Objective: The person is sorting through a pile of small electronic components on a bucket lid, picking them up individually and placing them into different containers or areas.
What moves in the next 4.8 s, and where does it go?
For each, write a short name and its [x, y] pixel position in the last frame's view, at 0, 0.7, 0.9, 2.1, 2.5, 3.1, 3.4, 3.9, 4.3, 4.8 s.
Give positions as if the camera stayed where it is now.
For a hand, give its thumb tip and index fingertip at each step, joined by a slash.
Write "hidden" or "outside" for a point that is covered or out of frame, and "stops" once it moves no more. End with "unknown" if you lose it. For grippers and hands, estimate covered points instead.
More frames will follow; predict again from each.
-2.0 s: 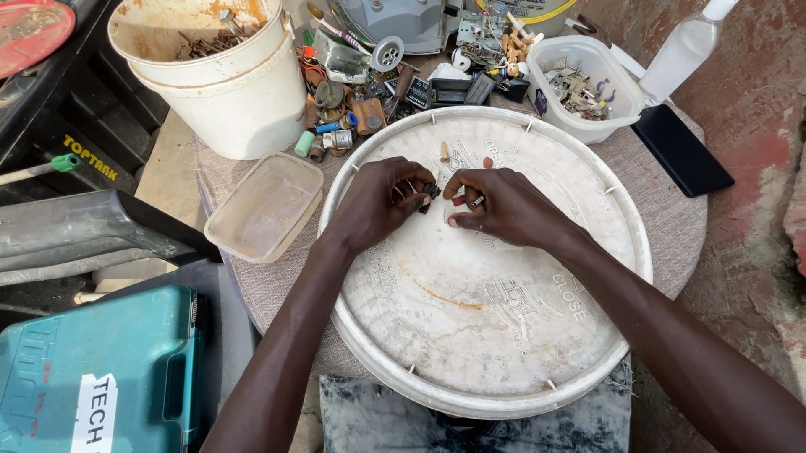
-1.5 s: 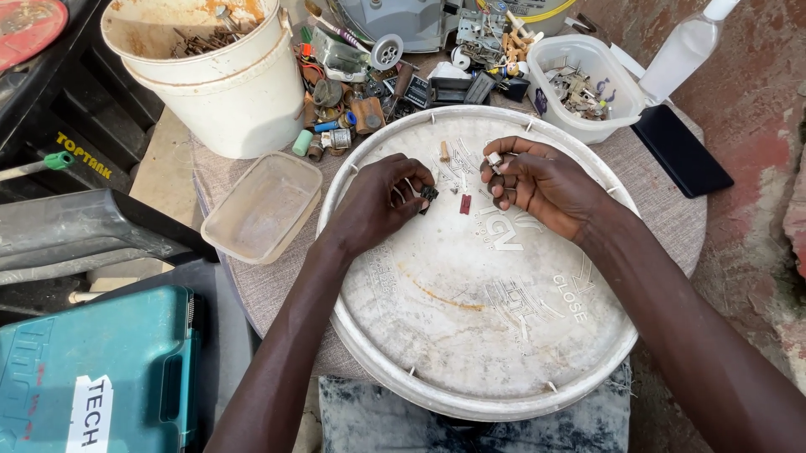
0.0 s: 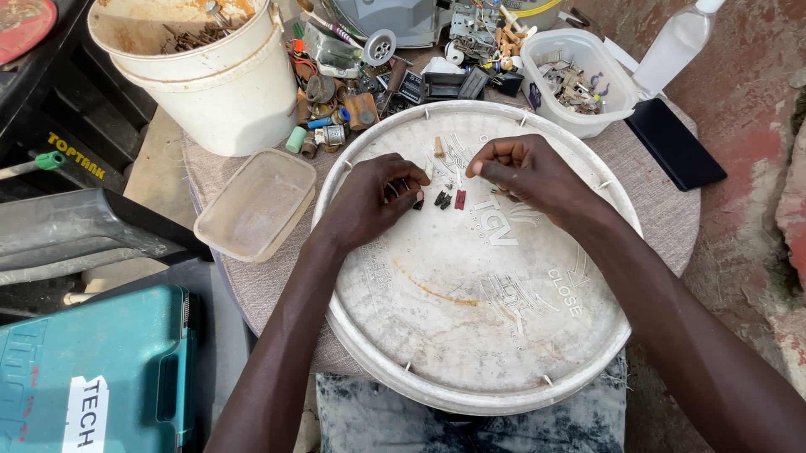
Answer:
off-white component with brass pin: [428, 174] [428, 174] [428, 174] [428, 174] [428, 174] [415, 172] [417, 154] [423, 148] [423, 153] [433, 136]
bunch of brass pins: [395, 189] [392, 188] [390, 189] [386, 181] [371, 170] hidden hidden hidden hidden hidden
left hand: [418, 194]/[425, 185] [414, 186]/[427, 185] [412, 188]/[425, 187] [405, 188]/[416, 174] [389, 171]/[401, 149] [412, 169]/[415, 168] [404, 154]/[411, 161] [411, 152]/[415, 135] [408, 149]/[415, 143] [410, 154]/[414, 150]
right hand: [477, 174]/[469, 177] [576, 52]/[564, 81] [589, 59]/[573, 69] [491, 177]/[487, 171] [460, 145]/[455, 143] [427, 184]/[419, 168] [430, 168]/[420, 142] [429, 159]/[416, 156] [423, 167]/[412, 167] [432, 138]/[436, 144]

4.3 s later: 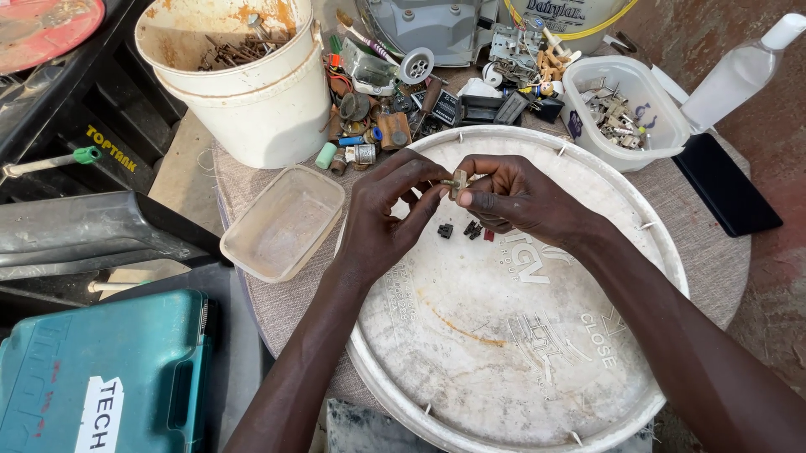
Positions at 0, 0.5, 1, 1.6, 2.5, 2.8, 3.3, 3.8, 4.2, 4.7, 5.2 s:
small black square connector: [446, 230] [446, 230] [446, 230] [444, 208] [456, 196] [456, 194] [452, 188] [455, 195] [454, 196] [458, 199] [463, 200]
small black ridged connector: [472, 230] [472, 230] [472, 230] [480, 190] [490, 201] [485, 198] [476, 192] [469, 199] [469, 199] [469, 201] [472, 205]
off-white component with brass pin: [458, 184] [468, 165] [470, 174] hidden hidden hidden hidden hidden hidden hidden hidden
left hand: [445, 182]/[453, 177] [445, 185]/[448, 180] [449, 242]/[456, 222] [451, 195]/[452, 204] [449, 198]/[457, 194] [450, 195]/[456, 192] [445, 189]/[451, 185] [447, 192]/[454, 192] [446, 194]/[453, 194] [453, 197]/[460, 190] [455, 200]/[450, 194]
right hand: [457, 198]/[445, 197] [467, 167]/[470, 173] [483, 176]/[476, 172] [489, 192]/[469, 189] [495, 182]/[463, 187] [499, 206]/[456, 184] [479, 209]/[455, 185] [474, 211]/[455, 186] [473, 211]/[454, 186] [472, 215]/[456, 186] [471, 218]/[455, 190]

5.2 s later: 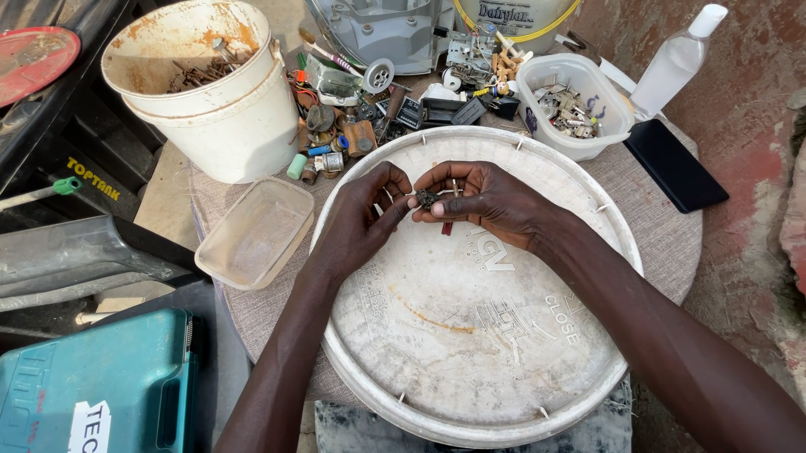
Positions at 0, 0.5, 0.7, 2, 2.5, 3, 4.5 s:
small black ridged connector: [429, 201] [461, 106] [473, 71] hidden hidden hidden hidden
bunch of brass pins: [383, 200] hidden hidden [419, 140] [462, 65] [471, 140] hidden
left hand: [413, 198]/[408, 192] [395, 180]/[384, 156] [389, 188]/[374, 144] [444, 138]/[457, 128] [476, 69]/[491, 50] [503, 147]/[514, 122] [463, 153]/[487, 119]
right hand: [428, 213]/[413, 188] [450, 131]/[445, 114] [471, 90]/[469, 75] [484, 178]/[482, 173] [506, 144]/[498, 142] [513, 137]/[502, 143] [498, 51]/[487, 32]

